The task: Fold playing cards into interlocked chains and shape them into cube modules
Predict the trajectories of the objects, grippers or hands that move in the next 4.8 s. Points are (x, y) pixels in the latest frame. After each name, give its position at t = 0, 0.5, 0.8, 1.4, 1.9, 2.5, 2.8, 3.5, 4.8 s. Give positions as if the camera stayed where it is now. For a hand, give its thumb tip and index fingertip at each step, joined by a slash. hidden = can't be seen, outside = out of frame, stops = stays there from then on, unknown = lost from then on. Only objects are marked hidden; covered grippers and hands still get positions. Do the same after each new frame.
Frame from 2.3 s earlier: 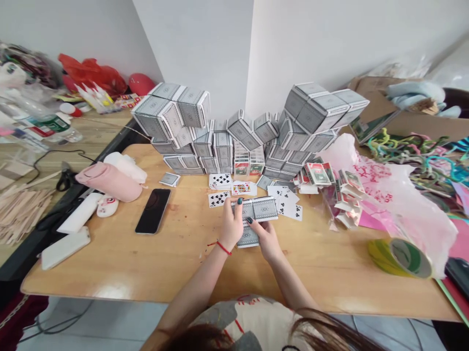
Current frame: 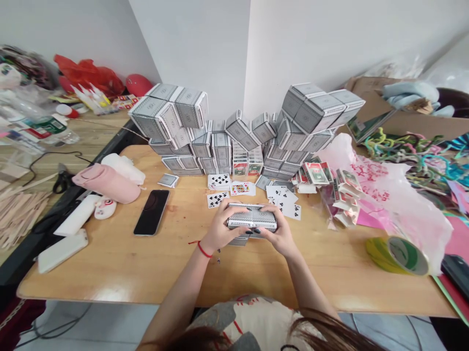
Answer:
left hand: (249, 229)/(249, 216) (248, 225)/(249, 218) (234, 222)/(233, 200) (239, 229)/(228, 194) (242, 231)/(235, 208) (245, 233)/(238, 207) (240, 223)/(237, 214) (242, 209)/(233, 198) (257, 219)/(252, 206)
right hand: (258, 228)/(262, 214) (256, 227)/(262, 222) (266, 216)/(267, 207) (259, 226)/(257, 201) (259, 231)/(260, 205) (260, 227)/(259, 205) (259, 220)/(257, 212) (259, 206)/(257, 204) (266, 206)/(264, 203)

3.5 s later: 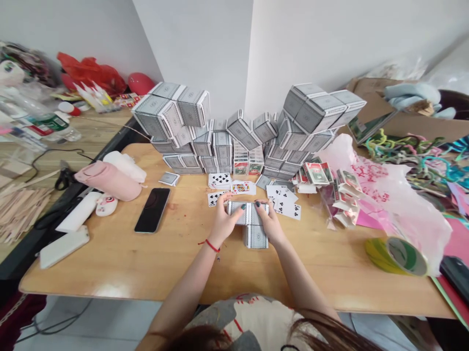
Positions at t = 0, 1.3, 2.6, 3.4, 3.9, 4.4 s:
L-shaped gray card cube module: (251, 221) (249, 214) (251, 220) (250, 211) stops
left hand: (242, 208)/(233, 196) (256, 217)/(252, 205) (246, 210)/(239, 203) (247, 222)/(240, 202) (251, 224)/(255, 207) (254, 224)/(259, 207)
right hand: (259, 205)/(257, 203) (265, 205)/(264, 202) (267, 211)/(263, 207) (247, 222)/(255, 204) (257, 213)/(261, 194) (257, 213)/(258, 197)

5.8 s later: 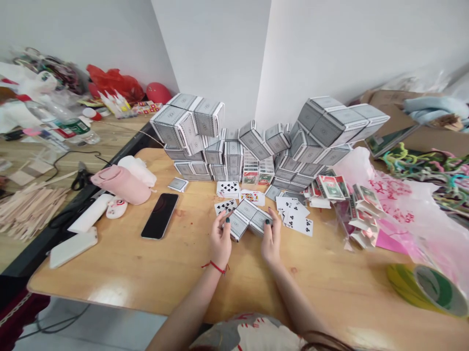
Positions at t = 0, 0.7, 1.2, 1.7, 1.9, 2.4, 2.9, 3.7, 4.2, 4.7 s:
L-shaped gray card cube module: (248, 216) (248, 218) (254, 227) (250, 226) (249, 227) (252, 227) (250, 228) (253, 231) (252, 230) (264, 221)
left hand: (229, 222)/(225, 212) (232, 225)/(230, 216) (244, 227)/(241, 202) (221, 207)/(239, 207) (221, 211)/(237, 208) (235, 216)/(238, 203) (226, 213)/(234, 204) (251, 247)/(247, 216) (255, 244)/(251, 209) (237, 221)/(236, 196)
right hand: (269, 224)/(270, 210) (270, 218)/(266, 215) (263, 233)/(270, 211) (252, 242)/(269, 221) (248, 241)/(263, 220) (249, 238)/(266, 219) (248, 237)/(263, 218) (255, 246)/(254, 220) (254, 244)/(253, 214) (270, 222)/(273, 205)

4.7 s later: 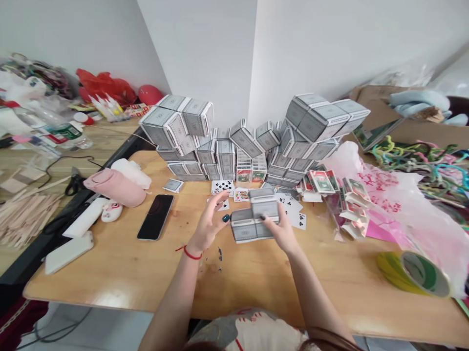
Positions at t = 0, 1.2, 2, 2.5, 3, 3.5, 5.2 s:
L-shaped gray card cube module: (256, 216) (253, 239) (196, 205) (195, 195) (193, 190) (188, 187) (185, 189)
left hand: (229, 217)/(228, 193) (238, 222)/(238, 209) (184, 202)/(187, 200) (203, 202)/(176, 188) (199, 198)/(182, 182) (189, 190)/(183, 176) (252, 250)/(258, 248)
right hand: (262, 217)/(265, 201) (261, 217)/(258, 210) (270, 225)/(259, 226) (267, 226)/(258, 227) (266, 227)/(258, 227) (265, 227)/(258, 227) (356, 157)/(358, 154)

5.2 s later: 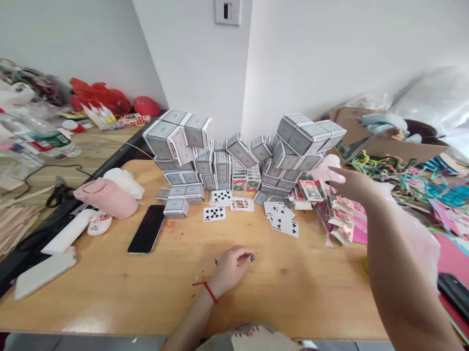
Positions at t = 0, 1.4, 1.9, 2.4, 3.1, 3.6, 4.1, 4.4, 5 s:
red face card: (242, 205) (246, 204) (247, 210) (246, 204) (242, 203) (235, 199) (237, 201) (237, 201) (235, 198)
black number card: (214, 214) (242, 222) (240, 230) (237, 233) stops
spread of club cards: (282, 218) (258, 231) (258, 231) (259, 228) (258, 228) (255, 231) (253, 233) (253, 234) (253, 243)
left hand: (249, 259)/(255, 256) (247, 222)/(244, 207) (243, 217)/(241, 205) (239, 212)/(236, 201) (235, 211)/(235, 202) (230, 210)/(231, 200) (232, 210)/(229, 197) (233, 210)/(233, 207) (231, 208)/(227, 198)
right hand: (339, 168)/(341, 166) (261, 215)/(259, 210) (273, 215)/(270, 213) (278, 216)/(278, 211) (280, 213)/(284, 205) (258, 218)/(258, 213) (243, 219)/(253, 203) (245, 219)/(253, 204) (256, 214)/(258, 212)

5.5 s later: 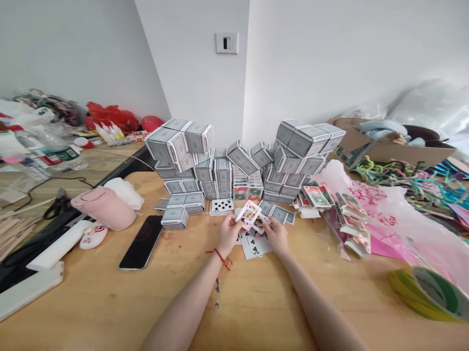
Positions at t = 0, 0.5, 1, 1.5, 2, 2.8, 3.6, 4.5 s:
red face card: (248, 214) (252, 221) (249, 220) (247, 222) (246, 223) stops
black face card: (259, 223) (255, 230) (253, 229) (253, 231) (252, 229) (253, 224) (251, 228) (251, 228)
left hand: (243, 221)/(240, 221) (245, 221)/(242, 226) (245, 227)/(246, 218) (246, 226)/(244, 219) (245, 224)/(242, 222) (245, 223)/(241, 227) (244, 223)/(240, 229) (243, 223)/(236, 231)

